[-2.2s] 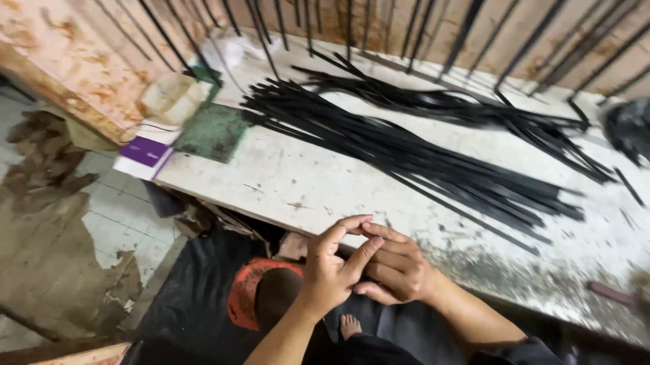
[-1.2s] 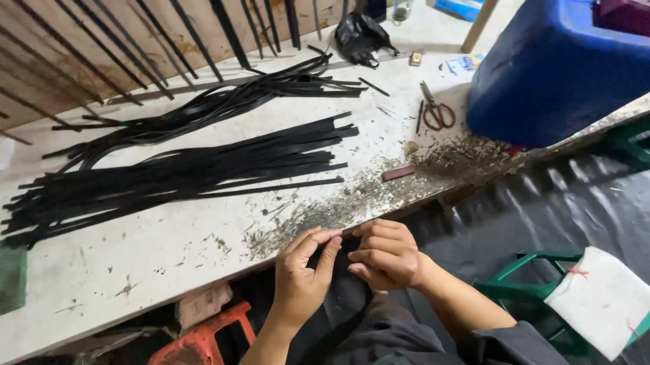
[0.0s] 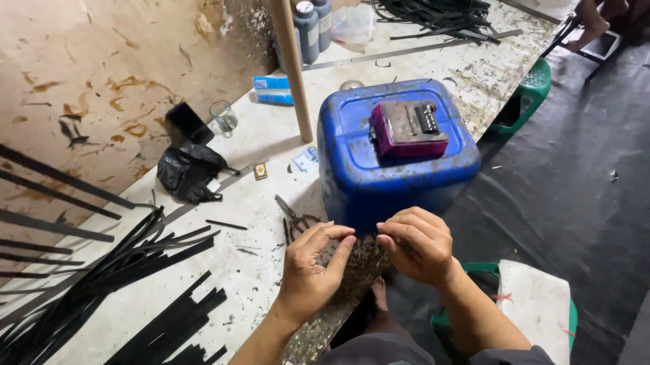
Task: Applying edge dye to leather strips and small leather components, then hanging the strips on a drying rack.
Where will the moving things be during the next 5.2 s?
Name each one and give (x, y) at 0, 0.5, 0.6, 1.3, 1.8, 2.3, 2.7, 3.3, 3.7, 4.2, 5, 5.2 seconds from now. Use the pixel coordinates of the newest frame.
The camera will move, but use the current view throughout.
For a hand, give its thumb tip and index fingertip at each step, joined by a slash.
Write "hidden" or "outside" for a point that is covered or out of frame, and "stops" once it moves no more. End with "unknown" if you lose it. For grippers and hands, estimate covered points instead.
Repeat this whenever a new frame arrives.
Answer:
small black metal roller piece: (372, 133) (372, 133) (372, 133) (372, 133) (372, 133) (371, 131) (361, 125) stops
left hand: (352, 240)/(353, 233) (422, 150)/(417, 137) (427, 143)/(423, 131) (413, 145)/(393, 95) (376, 173)/(373, 93) (370, 149)/(371, 100) (361, 140)/(362, 95) (400, 151)/(382, 113) (398, 146)/(383, 112) (395, 117)/(392, 107) (426, 141)/(422, 133) (427, 141)/(424, 137)
right hand: (380, 237)/(382, 230) (439, 166)/(456, 124) (440, 162)/(457, 117) (430, 156)/(433, 87) (425, 166)/(419, 93) (428, 160)/(428, 91) (429, 159)/(429, 91) (429, 163)/(424, 94) (428, 166)/(426, 94) (429, 166)/(425, 94) (447, 152)/(439, 153) (433, 154)/(421, 152)

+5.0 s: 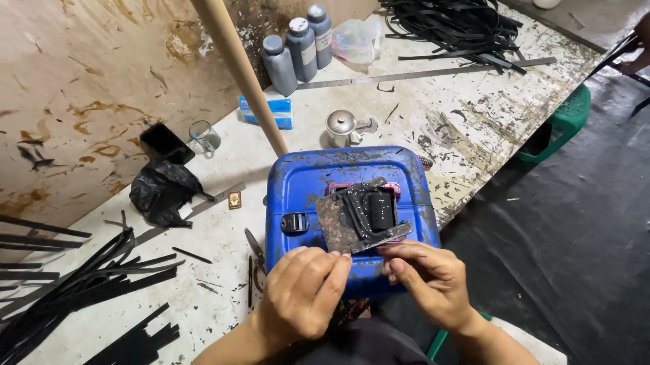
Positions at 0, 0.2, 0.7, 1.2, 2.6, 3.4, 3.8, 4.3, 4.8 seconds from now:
stained U-shaped tray lid: (347, 220) (349, 217) (349, 211) (353, 201) (354, 189) (353, 190) (352, 185) (345, 191) (346, 186)
thin dye-coated stick: hidden hidden hidden hidden hidden hidden hidden (440, 134) (404, 167)
left hand: (342, 277)/(347, 258) (352, 267)/(354, 257) (347, 266)/(352, 252) (337, 235)/(331, 211) (340, 213)/(332, 202) (339, 214)/(333, 202) (339, 208)/(333, 197) (327, 211)/(324, 201) (325, 205)/(324, 197)
right hand: (393, 262)/(386, 258) (376, 261)/(366, 252) (362, 245)/(364, 255) (369, 237)/(368, 247) (435, 180)/(434, 181) (422, 176)/(419, 179) (425, 174)/(424, 180) (450, 154)/(448, 150) (437, 176)/(431, 169)

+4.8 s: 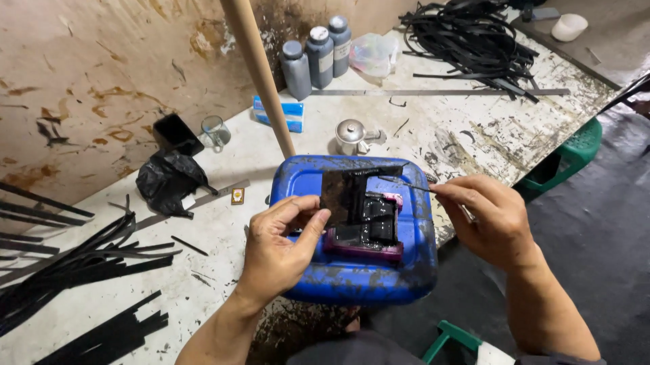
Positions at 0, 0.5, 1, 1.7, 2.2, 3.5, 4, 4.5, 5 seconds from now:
stained U-shaped tray lid: (347, 197) (347, 198) (349, 199) (350, 198) (350, 193) (336, 173) (333, 173) stops
thin dye-coated stick: (406, 185) (398, 184) (393, 180) (394, 187) (390, 193) (391, 203) (380, 218) (399, 218) (389, 215)
left hand: (325, 214)/(324, 206) (327, 213)/(326, 207) (327, 212)/(325, 207) (326, 208)/(327, 205) (325, 204)/(327, 201) (313, 187)/(313, 188) (314, 190)/(311, 187) (315, 195)/(312, 186) (317, 198)/(312, 192)
right hand: (438, 196)/(433, 189) (437, 197)/(427, 187) (437, 191)/(424, 184) (432, 193)/(417, 190) (429, 196)/(415, 195) (420, 218)/(412, 214) (417, 222)/(406, 222) (449, 226)/(433, 222) (409, 241)/(407, 230)

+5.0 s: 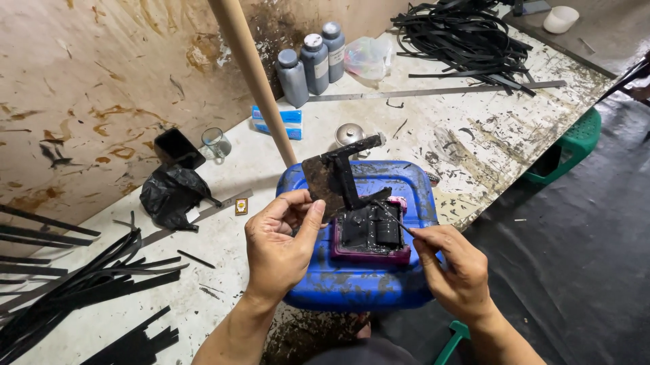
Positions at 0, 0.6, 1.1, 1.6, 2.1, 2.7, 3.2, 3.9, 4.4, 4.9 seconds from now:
stained U-shaped tray lid: (334, 182) (337, 182) (332, 183) (338, 187) (343, 194) (341, 194) (339, 191) (334, 186) (338, 187) (344, 193)
thin dye-coated stick: (394, 218) (382, 220) (401, 224) (399, 180) (383, 181) (382, 189) (381, 210) (397, 217) (395, 190) (375, 174)
right hand: (416, 243)/(413, 232) (406, 240)/(401, 232) (454, 229)/(432, 223) (424, 208)/(425, 200) (410, 199)/(406, 191) (422, 192)/(406, 194) (431, 209)/(410, 209) (446, 214)/(428, 217) (438, 200)/(427, 192) (412, 178)/(399, 179)

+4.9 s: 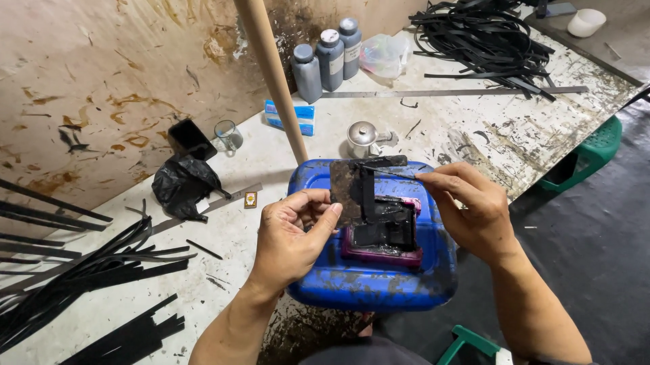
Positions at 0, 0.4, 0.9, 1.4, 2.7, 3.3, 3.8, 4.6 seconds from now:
thin dye-coated stick: (390, 172) (389, 175) (386, 201) (398, 217) (397, 182) (394, 213) (416, 222) (403, 227)
right hand: (428, 179)/(415, 179) (425, 182)/(412, 183) (428, 197)/(412, 201) (450, 213)/(429, 212) (447, 197)/(431, 188) (446, 220)/(425, 216) (460, 240)/(444, 234) (426, 243)/(421, 235)

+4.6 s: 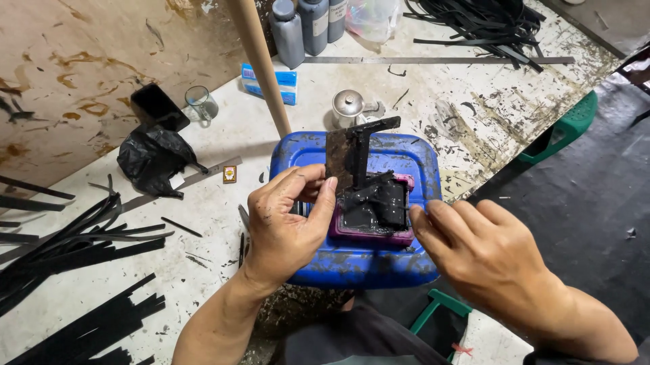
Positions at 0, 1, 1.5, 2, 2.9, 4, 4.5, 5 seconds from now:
stained U-shaped tray lid: (350, 158) (350, 159) (358, 160) (349, 160) (350, 155) (344, 153) (361, 184) (372, 226)
thin dye-coated stick: (400, 206) (396, 202) (402, 198) (431, 204) (391, 199) (438, 185) (427, 182) (440, 186)
left hand: (329, 179)/(329, 179) (330, 180)/(331, 179) (339, 182)/(338, 180) (332, 181)/(329, 175) (335, 178)/(331, 171) (329, 180)/(322, 172) (336, 204)/(337, 198) (343, 230)/(342, 232)
right hand: (424, 223)/(418, 214) (433, 209)/(416, 204) (458, 199)/(435, 199) (488, 216)/(469, 211) (422, 228)/(419, 213) (471, 218)/(470, 203) (453, 221)/(454, 206) (462, 222)/(462, 208)

